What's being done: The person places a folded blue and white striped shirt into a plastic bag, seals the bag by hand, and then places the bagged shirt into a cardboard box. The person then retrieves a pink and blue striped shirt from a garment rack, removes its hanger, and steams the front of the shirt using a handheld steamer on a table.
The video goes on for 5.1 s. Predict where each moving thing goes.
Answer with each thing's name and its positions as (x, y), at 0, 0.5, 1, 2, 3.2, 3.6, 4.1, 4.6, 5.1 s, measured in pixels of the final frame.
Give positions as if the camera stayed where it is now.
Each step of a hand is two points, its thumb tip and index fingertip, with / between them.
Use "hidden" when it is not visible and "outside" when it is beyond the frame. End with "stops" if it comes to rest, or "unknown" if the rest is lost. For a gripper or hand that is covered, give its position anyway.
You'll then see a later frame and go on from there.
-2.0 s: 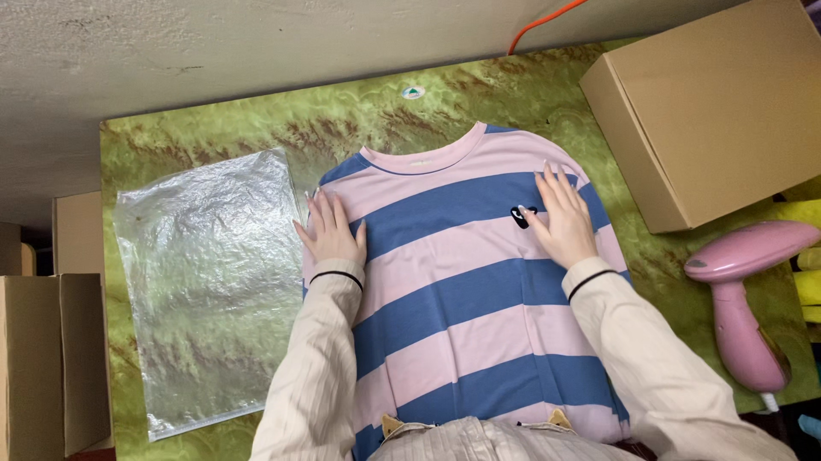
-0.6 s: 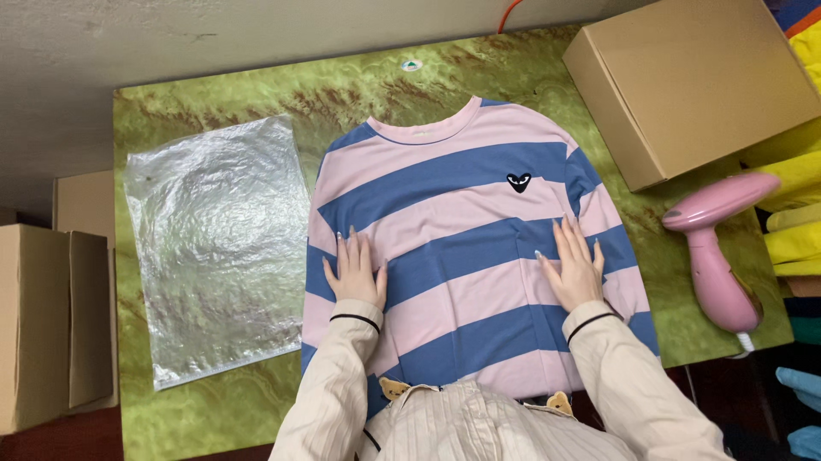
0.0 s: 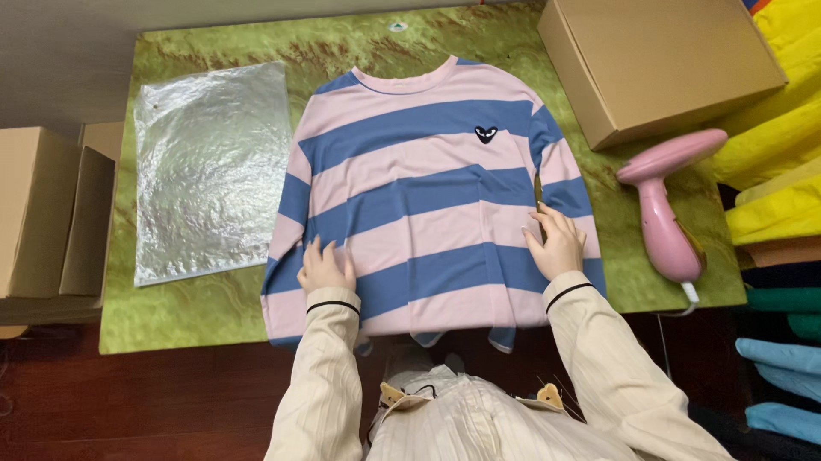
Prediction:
left hand: (348, 255)/(334, 245) (340, 301)/(315, 311) (338, 298)/(332, 303) (324, 321)/(308, 336) (309, 327)/(302, 341) (330, 326)/(319, 337) (320, 324)/(315, 338) (315, 325)/(313, 336) (311, 325)/(310, 335)
right hand: (523, 232)/(531, 217) (535, 281)/(553, 288) (555, 276)/(564, 287) (548, 292)/(569, 300) (577, 294)/(583, 300) (559, 314)/(573, 325) (567, 309)/(575, 318) (559, 302)/(567, 311) (549, 297)/(565, 308)

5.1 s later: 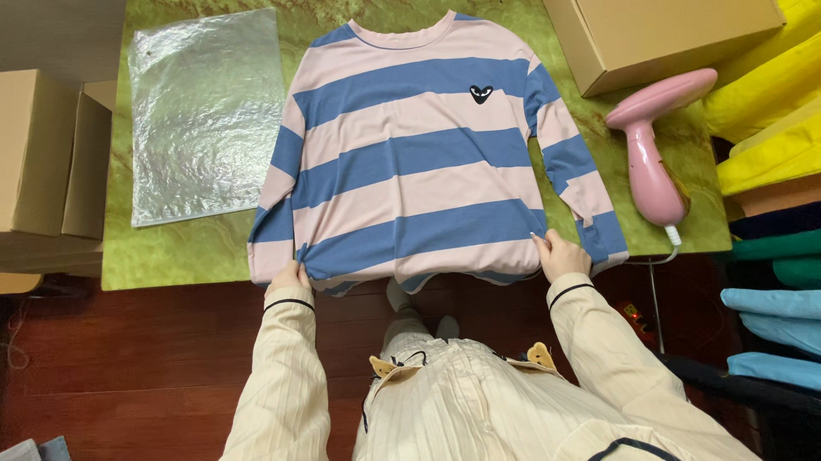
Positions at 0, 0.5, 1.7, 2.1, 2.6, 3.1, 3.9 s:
pink and blue striped shirt: (418, 161) (423, 167) (424, 184) (426, 182) (435, 183) (432, 185) (428, 169)
left hand: (304, 265)/(304, 276) (287, 267)/(286, 278) (291, 210)/(285, 222) (316, 113)/(288, 113) (314, 93)/(303, 102) (332, 75)/(320, 81) (337, 47)/(320, 56)
right hand: (534, 238)/(550, 250) (573, 235)/(578, 244) (548, 172)/(558, 180) (520, 103)/(536, 117) (548, 99)/(555, 108) (504, 46)/(518, 37) (488, 25)/(499, 10)

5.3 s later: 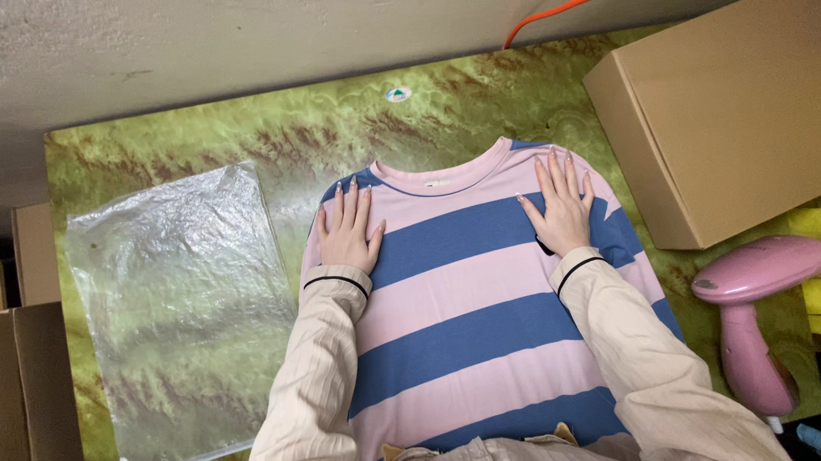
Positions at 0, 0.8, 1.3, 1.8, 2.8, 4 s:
pink handheld steamer: (745, 325) (745, 325) (745, 325) (749, 317) (715, 296) (546, 270)
left hand: (382, 224)/(368, 190) (403, 223)/(377, 190) (414, 230)/(388, 197) (486, 293)/(468, 255) (507, 332)/(485, 298) (429, 328)/(405, 296)
right hand: (519, 198)/(536, 164) (503, 198)/(517, 162) (519, 221)/(534, 184) (722, 353)/outside (737, 360)/(761, 345) (544, 340)/(557, 318)

